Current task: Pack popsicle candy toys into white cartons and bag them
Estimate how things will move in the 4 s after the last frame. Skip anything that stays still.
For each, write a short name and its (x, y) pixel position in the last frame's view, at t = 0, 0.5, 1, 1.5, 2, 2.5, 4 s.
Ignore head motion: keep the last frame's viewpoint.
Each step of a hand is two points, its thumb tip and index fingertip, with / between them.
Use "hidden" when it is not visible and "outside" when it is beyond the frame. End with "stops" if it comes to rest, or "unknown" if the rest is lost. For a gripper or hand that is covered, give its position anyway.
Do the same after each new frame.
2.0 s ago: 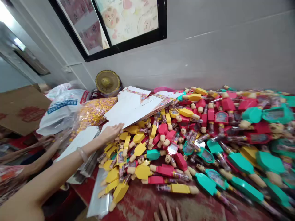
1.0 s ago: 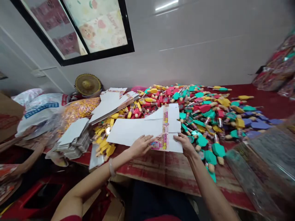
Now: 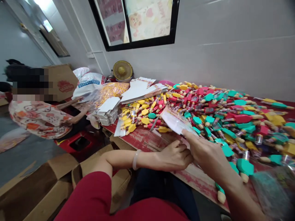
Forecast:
white display carton: (177, 123) (174, 127) (179, 125) (192, 126) (186, 126) stops
left hand: (196, 160)/(194, 159) (195, 152)/(198, 152) (195, 145)/(199, 138) (180, 128)/(182, 116) (176, 125)/(175, 117) (174, 125)/(173, 118) (172, 122)/(177, 118)
right hand: (200, 141)/(189, 131) (221, 144)/(204, 134) (206, 138)/(212, 131) (220, 139)/(228, 136) (210, 139)/(224, 132) (230, 139)/(221, 131) (216, 138)/(227, 134)

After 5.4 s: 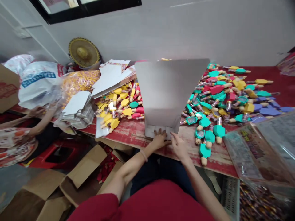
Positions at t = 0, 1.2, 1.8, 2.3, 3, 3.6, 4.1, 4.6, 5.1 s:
white display carton: (166, 98) (173, 99) (169, 106) (171, 104) (173, 93) (169, 92) stops
brown and white cardboard insert: hidden (64, 104) (136, 134) (137, 138) (118, 131) (150, 149) (154, 150) (151, 134) (156, 148)
flat white cardboard insert: hidden hidden (140, 132) (141, 136) (131, 140) stops
left hand: (176, 141)/(174, 134) (83, 106)/(83, 107) (134, 146)/(133, 145) (144, 152)/(143, 144) (117, 144)/(120, 136) (150, 162)/(150, 160) (161, 148)/(155, 142) (156, 126)/(157, 136) (158, 143)/(154, 139)
right hand: (179, 137)/(177, 134) (171, 140)/(173, 131) (171, 142)/(172, 130) (171, 141)/(173, 130) (172, 138)/(174, 131) (173, 141)/(169, 142) (171, 142)/(170, 141) (172, 125)/(173, 124) (177, 132)/(179, 130)

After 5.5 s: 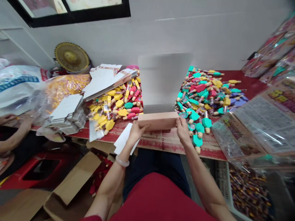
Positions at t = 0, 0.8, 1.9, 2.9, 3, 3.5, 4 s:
white display carton: (161, 86) (163, 89) (180, 84) (166, 86) (166, 88) (164, 86) (162, 88)
green popsicle candy toy: hidden hidden (160, 120) (153, 111) (152, 114) (152, 110) (151, 113)
green popsicle candy toy: hidden hidden hidden hidden hidden (192, 113) (189, 130)
left hand: (158, 124)/(155, 121) (155, 115)/(152, 112) (176, 127)/(172, 121) (149, 107)/(151, 106) (151, 98)/(154, 99) (161, 102)/(158, 103) (159, 104)/(157, 110)
right hand: (185, 117)/(181, 119) (177, 113)/(178, 114) (168, 121)/(168, 118) (157, 113)/(158, 110) (156, 112)/(157, 110) (183, 115)/(185, 113) (194, 133)/(197, 137)

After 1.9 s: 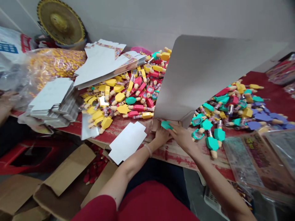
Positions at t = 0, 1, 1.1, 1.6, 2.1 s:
white display carton: (198, 83) (183, 85) (181, 87) (180, 85) (177, 87)
green popsicle candy toy: (166, 125) (159, 113) (158, 115) (158, 112) (157, 117)
green popsicle candy toy: hidden hidden hidden (207, 122) (198, 140)
left hand: (182, 133)/(178, 125) (156, 108)/(158, 107) (159, 97)/(162, 99) (172, 105)/(168, 105) (170, 107)/(164, 113)
right hand: (176, 129)/(176, 124) (164, 116)/(165, 112) (163, 114)/(163, 111) (195, 124)/(197, 120) (203, 144)/(205, 149)

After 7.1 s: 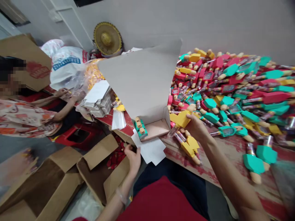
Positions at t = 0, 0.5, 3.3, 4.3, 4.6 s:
white display carton: (145, 89) (145, 89) hidden hidden (155, 81)
brown and white cardboard insert: (156, 129) (156, 129) hidden hidden (164, 126)
yellow popsicle candy toy: (183, 119) (154, 114) hidden hidden hidden
yellow popsicle candy toy: hidden hidden (193, 140) (196, 135) (163, 131)
left hand: (146, 144)/(141, 143) (139, 117)/(136, 114) unknown
right hand: (191, 114)/(187, 114) (158, 112)/(163, 113) (162, 125)/(167, 122) (200, 136)/(200, 129) (176, 135)/(171, 130)

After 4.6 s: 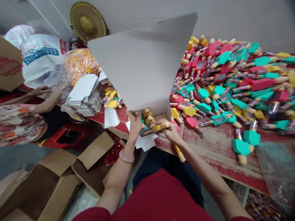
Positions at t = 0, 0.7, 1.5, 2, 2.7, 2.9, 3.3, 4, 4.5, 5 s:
white display carton: (145, 74) (145, 78) (140, 75) (142, 72) (136, 75) (142, 77) (141, 76) (140, 74) (139, 77) (137, 80)
yellow popsicle candy toy: (158, 127) (151, 124) (151, 120) (152, 121) (151, 119) hidden hidden hidden hidden hidden
red popsicle candy toy: (175, 126) (174, 126) (161, 114) (157, 111) (156, 111) hidden hidden hidden hidden hidden
red popsicle candy toy: (192, 122) (192, 122) (192, 122) (192, 122) (192, 122) (189, 120) (175, 110) (162, 111) (161, 110) (157, 108)
left hand: (146, 111)/(141, 109) (153, 112)/(138, 103) (160, 120)/(159, 109) (161, 120)/(159, 110) (161, 119)/(160, 109) (164, 117)/(164, 107) (166, 115)/(166, 105) (161, 114)/(164, 106) (160, 115)/(164, 106) (158, 115)/(163, 107)
right hand: (171, 130)/(166, 125) (181, 124)/(183, 124) (168, 110)/(170, 113) (163, 104)/(166, 107) (174, 110)/(178, 107) (191, 118)/(197, 116) (185, 115)/(187, 109) (175, 115)/(173, 111) (178, 111)/(172, 108) (172, 109)/(168, 102)

